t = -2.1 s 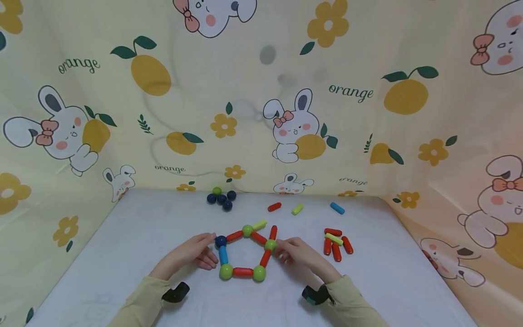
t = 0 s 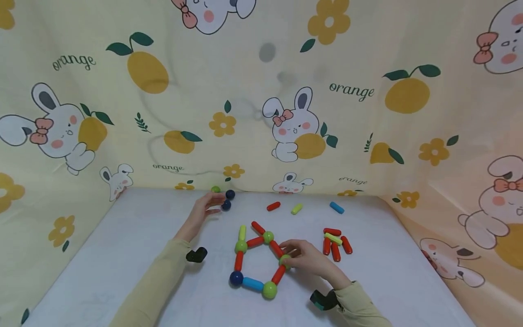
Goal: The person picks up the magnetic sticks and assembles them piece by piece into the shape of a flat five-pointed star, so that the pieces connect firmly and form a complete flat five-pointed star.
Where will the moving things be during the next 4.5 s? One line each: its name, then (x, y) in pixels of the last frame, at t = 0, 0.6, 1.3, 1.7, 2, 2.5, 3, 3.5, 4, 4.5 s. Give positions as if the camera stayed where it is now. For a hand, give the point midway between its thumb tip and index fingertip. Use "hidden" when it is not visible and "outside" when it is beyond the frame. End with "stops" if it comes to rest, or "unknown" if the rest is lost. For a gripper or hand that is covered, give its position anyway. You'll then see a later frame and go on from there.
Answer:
dark blue magnetic ball: (226, 206) (226, 206) (234, 214) (242, 216) (245, 220) stops
left hand: (225, 194) (227, 191) (242, 213) (249, 213) (252, 216) (252, 217) (251, 217) (251, 217) (251, 216) (250, 232)
right hand: (284, 253) (285, 253) (285, 253) (285, 253) (285, 253) (281, 230) (264, 224) (263, 225) (262, 225) (269, 229)

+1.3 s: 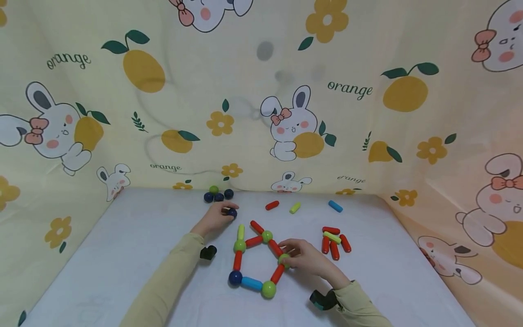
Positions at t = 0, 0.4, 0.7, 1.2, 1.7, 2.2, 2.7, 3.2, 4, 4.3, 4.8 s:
magnetic stick-and-ball star frame: (258, 263) (259, 262) (258, 262) (259, 263) (259, 263) (259, 263) (259, 263) (259, 263) (250, 258) (242, 253) (236, 250)
dark blue magnetic ball: (232, 213) (241, 215) (244, 219) (244, 220) (244, 220) (245, 220) (245, 221) (246, 221) (240, 218) (235, 214) (232, 211)
left hand: (241, 212) (248, 212) (251, 215) (250, 216) (250, 216) (250, 216) (250, 215) (249, 232) (242, 233) (235, 230) (230, 227)
right hand: (283, 252) (284, 252) (283, 252) (280, 229) (263, 223) (261, 224) (260, 225) (267, 228) (304, 218) (323, 222) (341, 242)

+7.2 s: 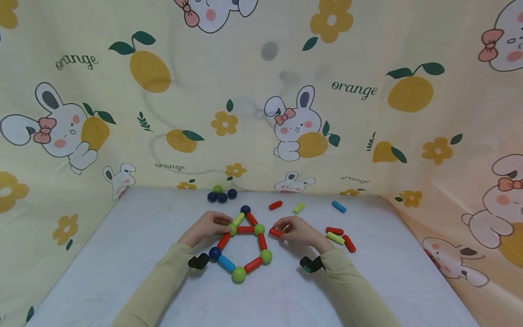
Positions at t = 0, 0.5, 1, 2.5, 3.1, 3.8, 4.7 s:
lime green magnetic stick: (298, 208) (298, 208) (298, 208) (297, 216) (295, 224) (279, 248) (277, 249)
right hand: (280, 232) (275, 231) (287, 222) (302, 216) (297, 225) (280, 248) (286, 255)

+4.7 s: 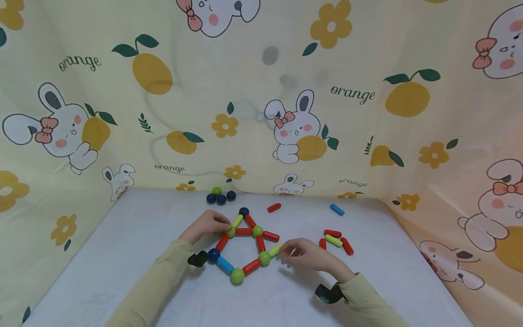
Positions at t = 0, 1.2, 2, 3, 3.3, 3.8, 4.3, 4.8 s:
magnetic stick-and-ball star frame: (241, 252) (245, 257) (258, 256) (264, 258) stops
dark blue magnetic ball: (244, 212) (226, 221) (213, 252) (226, 274) stops
red magnetic stick: (270, 236) (263, 231) (245, 226) (242, 234) stops
lime green magnetic stick: (275, 251) (275, 242) (261, 225) (256, 226) stops
dark blue magnetic ball: (211, 198) (211, 198) (211, 198) (211, 198) (211, 198) (211, 198) (209, 203) (221, 211)
left hand: (236, 226) (232, 226) (218, 246) (225, 240) (220, 202) (221, 195) (218, 201) (228, 209)
right hand: (285, 257) (277, 254) (277, 232) (293, 241) stops

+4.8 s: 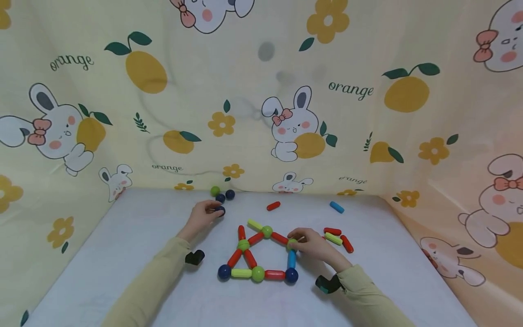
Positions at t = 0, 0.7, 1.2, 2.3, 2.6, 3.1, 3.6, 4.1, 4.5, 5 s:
magnetic stick-and-ball star frame: (263, 257) (263, 258) (264, 259) (264, 258) (264, 258) (264, 258) (264, 258) (263, 258) (256, 255) (243, 252)
dark blue magnetic ball: (224, 272) (224, 272) (224, 272) (224, 272) (224, 272) (224, 272) (224, 272) (225, 277) (211, 251) (210, 231)
red magnetic stick: (241, 233) (241, 233) (241, 233) (241, 233) (241, 233) (241, 233) (241, 233) (241, 233) (247, 226) (249, 224)
dark blue magnetic ball: (220, 211) (239, 220) (240, 222) (242, 222) (242, 222) (241, 222) (241, 223) (241, 223) (252, 216) (259, 216)
left hand: (227, 208) (247, 216) (247, 219) (247, 218) (247, 219) (245, 218) (240, 250) (235, 265) (220, 243) (216, 225)
right hand: (292, 241) (292, 241) (292, 241) (265, 223) (260, 225) (265, 224) (269, 226) (270, 226) (272, 231) (282, 213)

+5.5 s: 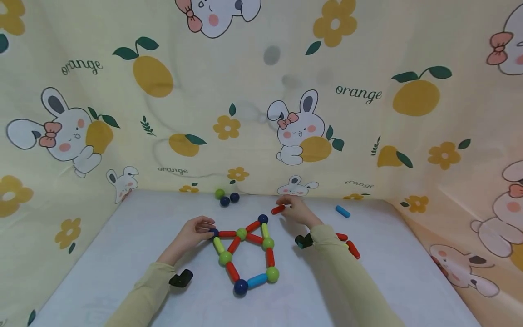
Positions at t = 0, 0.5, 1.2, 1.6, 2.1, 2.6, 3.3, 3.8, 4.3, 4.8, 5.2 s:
red magnetic stick: (278, 210) (277, 213) (282, 227) (281, 247) stops
red magnetic stick: hidden hidden hidden hidden hidden (327, 255) (322, 253) (321, 256) (293, 264) (280, 269) (280, 268)
right hand: (284, 208) (283, 213) (287, 226) (287, 246) (292, 245) (332, 244) (323, 251) (325, 255) (297, 263) (284, 268) (284, 265)

